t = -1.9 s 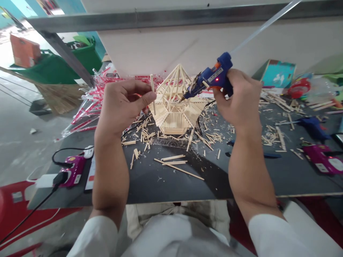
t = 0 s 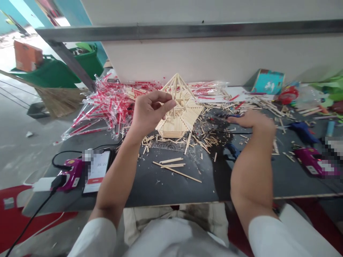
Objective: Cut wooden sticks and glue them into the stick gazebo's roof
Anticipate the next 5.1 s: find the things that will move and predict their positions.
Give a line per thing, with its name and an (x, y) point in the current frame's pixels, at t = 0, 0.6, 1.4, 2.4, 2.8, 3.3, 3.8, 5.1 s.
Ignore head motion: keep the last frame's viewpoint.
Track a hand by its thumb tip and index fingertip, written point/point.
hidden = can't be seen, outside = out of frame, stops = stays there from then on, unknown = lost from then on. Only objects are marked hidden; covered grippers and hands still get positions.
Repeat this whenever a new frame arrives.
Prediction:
blue hot glue gun: (227, 101) (230, 126) stops
left hand: (174, 104)/(171, 103) (175, 104)/(171, 102) (176, 104)/(175, 105) (177, 103)/(175, 108) (181, 100)/(177, 108) (181, 99)/(176, 110) (183, 97)/(174, 112) (179, 93)/(166, 112)

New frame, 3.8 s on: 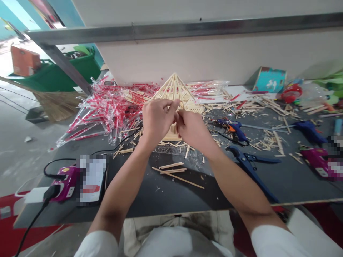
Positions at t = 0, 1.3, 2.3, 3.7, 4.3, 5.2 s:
left hand: (181, 99)/(172, 115) (177, 95)/(164, 116) (170, 100)/(159, 115) (170, 104)/(166, 113) (171, 105)/(165, 115) (178, 108)/(167, 113)
right hand: (176, 118)/(176, 127) (174, 114)/(175, 125) (174, 112)/(173, 125) (187, 117)/(194, 123) (189, 106)/(189, 102) (170, 80)/(173, 76)

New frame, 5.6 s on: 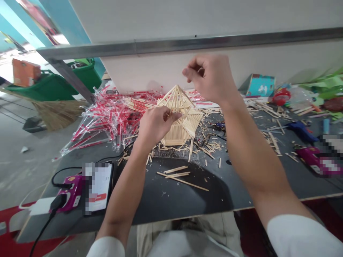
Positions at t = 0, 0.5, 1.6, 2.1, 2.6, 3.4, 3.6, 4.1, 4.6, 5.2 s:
blue hot glue gun: (220, 127) (220, 127) (220, 127) (227, 130) (229, 120) (240, 63) (235, 72) (235, 72) (228, 76) (225, 77)
left hand: (180, 115)/(170, 121) (170, 111)/(165, 114) (162, 112)/(159, 115) (166, 113)/(163, 113) (167, 113)/(165, 111) (177, 120)/(173, 124) (177, 121)/(172, 123) (177, 120)/(171, 119) stops
right hand: (181, 73)/(184, 79) (223, 94)/(222, 95) (242, 125)/(235, 122) (232, 136)/(234, 137) unknown

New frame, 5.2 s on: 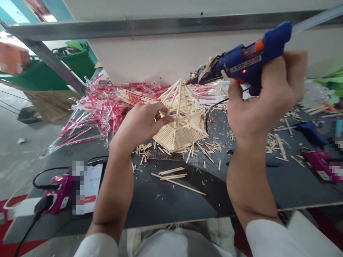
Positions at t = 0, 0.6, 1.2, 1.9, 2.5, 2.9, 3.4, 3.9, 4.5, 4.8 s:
blue hot glue gun: (244, 63) (244, 63) (245, 63) (266, 66) (233, 124) (237, 129) stops
left hand: (173, 119)/(166, 117) (171, 120)/(166, 115) (155, 112)/(156, 113) (156, 112)/(156, 113) (157, 111)/(156, 113) (161, 112)/(159, 109) (162, 112)/(159, 108) (161, 113)/(159, 109) (160, 106)/(162, 102) (174, 99)/(172, 102)
right hand: (237, 85)/(249, 53) (235, 87)/(249, 54) (234, 84)/(250, 51) (247, 86)/(260, 78) (229, 120)/(238, 120) (192, 90)/(190, 78) (180, 92)/(184, 83) (178, 83)/(183, 81) (210, 102)/(208, 104) (198, 125)/(191, 120)

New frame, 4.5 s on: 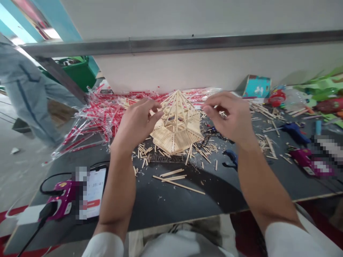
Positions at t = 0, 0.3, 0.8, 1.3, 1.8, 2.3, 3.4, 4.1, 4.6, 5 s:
wooden stick gazebo: (176, 124) (176, 124) (176, 124) (176, 124) (176, 124) (176, 123) (171, 118) (171, 119) (174, 119) (174, 119)
left hand: (161, 113)/(163, 109) (173, 106)/(172, 109) (179, 108)/(176, 111) (156, 95)/(151, 99) (147, 109)/(145, 114) (155, 133)/(151, 129) (146, 111)/(144, 110) (153, 111)/(153, 109) (141, 109)/(141, 108) (152, 117)/(151, 116)
right hand: (203, 109)/(202, 110) (195, 128)/(189, 124) (189, 129)/(189, 116) (190, 129)/(191, 115) (216, 104)/(211, 104) (206, 110)/(203, 109) (196, 119)/(197, 116) (194, 131)/(192, 128) (210, 121)/(212, 120) (195, 160)/(179, 166)

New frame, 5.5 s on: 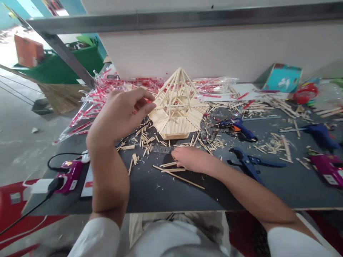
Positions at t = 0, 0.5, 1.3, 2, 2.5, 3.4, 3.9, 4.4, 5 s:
blue hot glue gun: (236, 127) (236, 127) (236, 127) (236, 127) (236, 127) (236, 127) (236, 127) (244, 116) (281, 68)
short wooden stick: (169, 164) (176, 155) (190, 135) (157, 97) (161, 99) (172, 99) (182, 95) (186, 97) (192, 111)
left hand: (153, 106)/(154, 103) (169, 119)/(169, 116) (184, 137)/(176, 142) (162, 105)/(159, 114) (166, 107)/(165, 106) (177, 102)/(174, 98) (184, 97)/(181, 101) (186, 103)/(183, 106) (190, 118)/(188, 116)
right hand: (178, 164)/(179, 162) (179, 161)/(177, 158) (205, 132)/(204, 135) (258, 104)/(264, 103) (252, 116)/(251, 119) (259, 101)/(252, 97) (246, 104)/(245, 106) unknown

